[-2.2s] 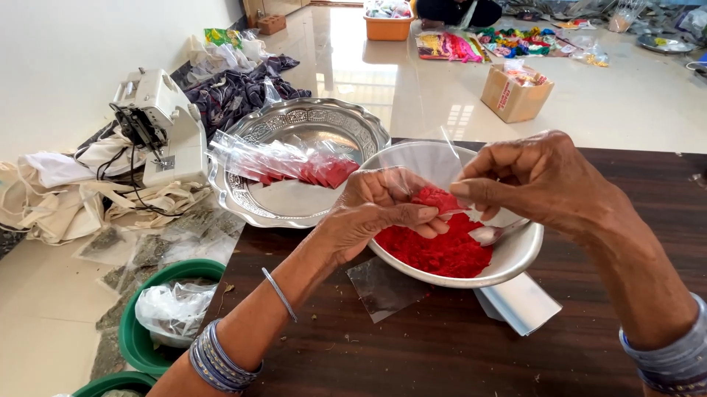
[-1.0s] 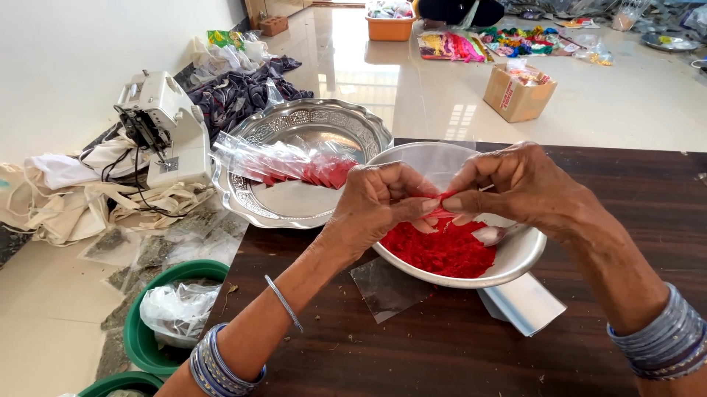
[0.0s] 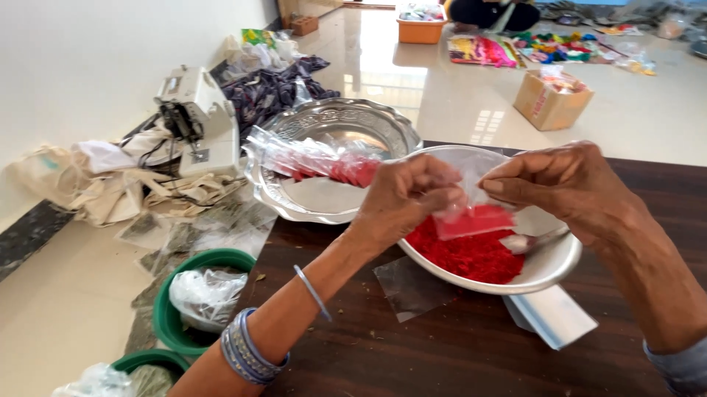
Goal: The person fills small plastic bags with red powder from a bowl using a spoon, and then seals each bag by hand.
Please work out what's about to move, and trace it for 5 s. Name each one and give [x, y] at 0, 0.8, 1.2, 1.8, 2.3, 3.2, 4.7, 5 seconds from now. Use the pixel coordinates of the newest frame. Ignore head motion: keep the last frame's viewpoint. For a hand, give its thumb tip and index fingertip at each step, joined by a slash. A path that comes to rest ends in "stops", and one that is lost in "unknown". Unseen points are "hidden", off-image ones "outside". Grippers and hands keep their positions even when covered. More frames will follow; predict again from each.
small plastic bag filled with red powder: [472, 212] [299, 170] [345, 174] [378, 165] [372, 155] stops
left hand: [457, 192]/[457, 182] [288, 146]/[305, 145] [355, 150]/[360, 147] [378, 143]/[382, 138] [336, 166]/[334, 164] [263, 380]/[263, 386] [273, 294]/[284, 302] [279, 289]/[286, 295]
right hand: [498, 188]/[491, 180] [557, 163]/[545, 172] [555, 165]/[540, 173] [582, 164]/[561, 174] [509, 241]/[497, 237] outside [505, 344]/[526, 309] [519, 306]/[514, 281]

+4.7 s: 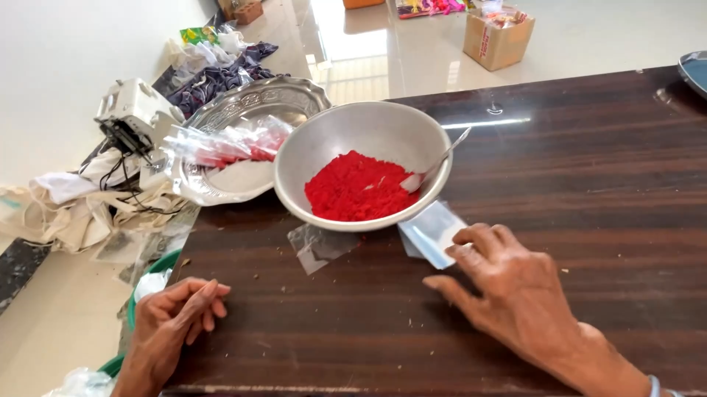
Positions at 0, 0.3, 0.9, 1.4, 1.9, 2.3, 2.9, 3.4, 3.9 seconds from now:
empty clear plastic bag: hidden hidden [462, 207] [385, 175] [354, 202] [383, 167] [372, 191] [354, 172] [372, 141]
left hand: [210, 287]/[225, 293] [217, 281]/[226, 286] [404, 273]/[396, 281] [366, 194]/[373, 168] [336, 182]/[335, 199] [369, 140]/[370, 150] [358, 141]/[366, 152] [335, 129]/[334, 145] [340, 140]/[348, 135]
right hand: [433, 283]/[449, 249] [447, 249]/[440, 227] [477, 232]/[475, 221] [438, 159]/[435, 155] [389, 182]/[382, 181] [404, 140]/[404, 148] [379, 147]/[390, 170] [393, 154]/[389, 161] [407, 138]/[406, 139]

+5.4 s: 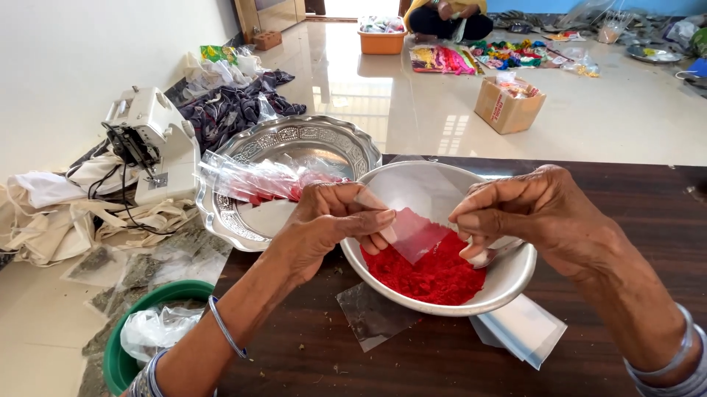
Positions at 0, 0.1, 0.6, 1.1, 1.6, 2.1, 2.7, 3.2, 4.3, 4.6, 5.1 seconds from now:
empty clear plastic bag: [415, 216] [415, 216] [401, 210] [393, 223] [399, 223] [401, 225] [405, 259] [403, 268] [398, 272] [403, 266] [406, 265]
left hand: [387, 217]/[387, 221] [386, 216]/[387, 220] [378, 208]/[378, 213] [367, 219]/[370, 213] [367, 226]/[366, 222] [374, 226]/[376, 223] [408, 248]/[412, 240] [416, 243]/[422, 245] [414, 238]/[415, 241] [417, 228]/[417, 237] [400, 221]/[406, 219]
right hand: [472, 225]/[460, 213] [470, 219]/[460, 210] [482, 181]/[461, 198] [456, 223]/[436, 225] [464, 231]/[451, 225] [460, 237]/[450, 233] [432, 261]/[433, 258] [432, 262]/[433, 267] [429, 261]/[437, 259] [433, 253]/[435, 256] [436, 238]/[443, 250]

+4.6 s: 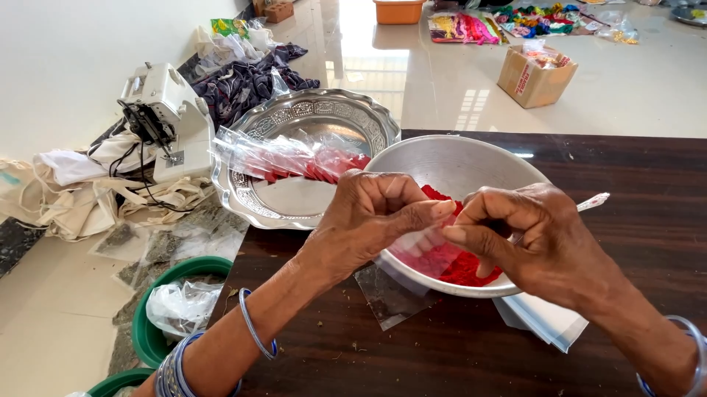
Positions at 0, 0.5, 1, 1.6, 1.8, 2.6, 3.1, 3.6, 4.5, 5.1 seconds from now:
empty clear plastic bag: [422, 251] [425, 250] [438, 251] [451, 262] [441, 261] [451, 257] [451, 247] [442, 256] [444, 250] [439, 235]
left hand: [438, 211]/[438, 220] [419, 204]/[426, 201] [422, 207]/[429, 207] [430, 218]/[421, 229] [434, 218]/[414, 234] [426, 209]/[415, 220] [415, 200]/[413, 213] [436, 224]/[407, 231] [429, 227]/[424, 218] [431, 226]/[425, 222]
right hand: [454, 237]/[456, 240] [458, 222]/[464, 235] [473, 228]/[465, 219] [482, 228]/[475, 222] [475, 230]/[461, 226] [475, 222]/[468, 218] [474, 214]/[469, 215] [464, 219]/[460, 220] [470, 220]/[469, 215] [469, 215]/[462, 208]

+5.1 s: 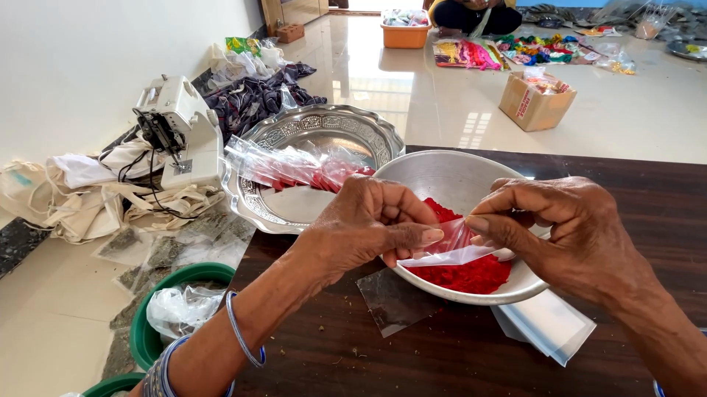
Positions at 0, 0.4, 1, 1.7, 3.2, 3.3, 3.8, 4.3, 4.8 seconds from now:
empty clear plastic bag: [445, 245] [449, 247] [443, 252] [435, 249] [447, 254] [445, 257] [442, 258] [433, 279] [437, 259]
left hand: [437, 236]/[431, 232] [437, 244]/[430, 243] [439, 212]/[402, 233] [454, 209]/[431, 239] [441, 219]/[439, 225] [445, 224]/[446, 227] [444, 226]/[443, 230] [452, 241]/[429, 252] [431, 234]/[428, 229]
right hand: [475, 227]/[468, 219] [474, 228]/[465, 217] [514, 182]/[509, 176] [434, 268]/[430, 243] [464, 228]/[466, 240] [465, 222]/[472, 245] [458, 230]/[455, 235] [475, 245]/[457, 242] [468, 229]/[493, 252]

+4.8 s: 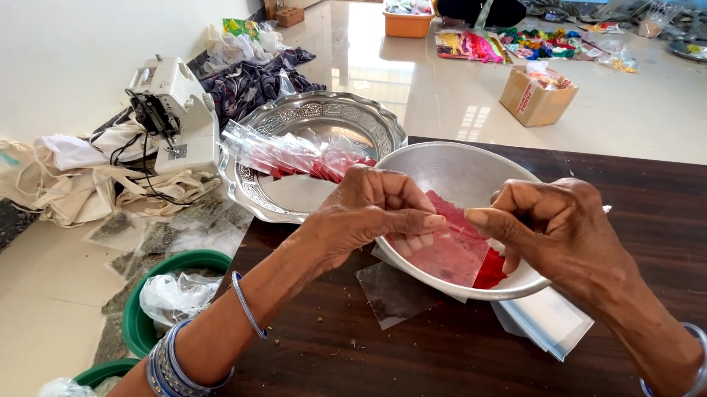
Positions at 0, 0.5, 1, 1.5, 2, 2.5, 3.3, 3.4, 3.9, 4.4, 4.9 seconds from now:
empty clear plastic bag: [437, 248] [436, 243] [439, 262] [440, 258] [448, 266] [446, 266] [455, 264] [458, 267] [471, 252] [460, 260] [463, 256]
left hand: [432, 222]/[429, 217] [427, 208]/[422, 217] [446, 239]/[447, 225] [447, 230]/[445, 224] [450, 229]/[447, 224] [450, 224]/[449, 223] [460, 229]/[462, 215] [464, 231]/[466, 219] [466, 251]/[467, 242] [450, 215]/[427, 235] [454, 208]/[449, 220]
right hand: [470, 218]/[494, 242] [485, 218]/[477, 218] [465, 219]/[494, 245] [474, 213]/[466, 212] [478, 228]/[483, 229] [464, 229]/[471, 231] [485, 203]/[484, 228] [482, 204]/[485, 230] [502, 183]/[508, 230] [485, 213]/[469, 222] [466, 221]/[456, 224]

